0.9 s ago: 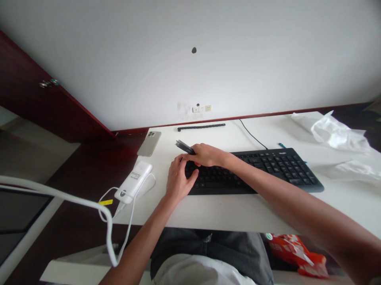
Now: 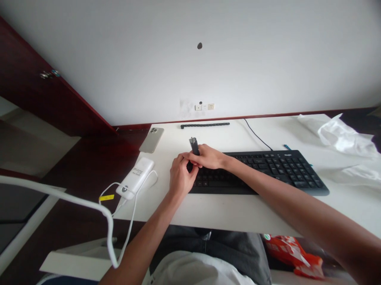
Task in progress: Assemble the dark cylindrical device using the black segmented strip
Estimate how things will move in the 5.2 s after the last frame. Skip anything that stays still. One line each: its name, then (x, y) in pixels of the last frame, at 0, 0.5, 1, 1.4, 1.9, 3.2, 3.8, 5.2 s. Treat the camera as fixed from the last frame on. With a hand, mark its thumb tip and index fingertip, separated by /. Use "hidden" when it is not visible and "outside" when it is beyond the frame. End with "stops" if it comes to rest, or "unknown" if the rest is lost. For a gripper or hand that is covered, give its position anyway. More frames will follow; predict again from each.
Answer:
dark cylindrical device: (195, 149) (197, 149) (198, 147) (200, 148) (201, 150) (205, 146) (224, 133) (223, 133)
small black keycap: hidden hidden hidden hidden hidden hidden (187, 164) (187, 132)
left hand: (194, 164)/(195, 163) (193, 165)/(194, 161) (199, 164)/(198, 156) (198, 160)/(200, 156) (196, 160)/(201, 153) (199, 161)/(197, 155) (193, 163)/(195, 162) (187, 134)/(188, 133)
right hand: (184, 156)/(199, 165) (186, 150)/(195, 162) (191, 152)/(196, 162) (192, 153)/(200, 159) (192, 154)/(198, 160) (197, 145)/(195, 153) (213, 130)/(207, 137) (211, 130)/(206, 138)

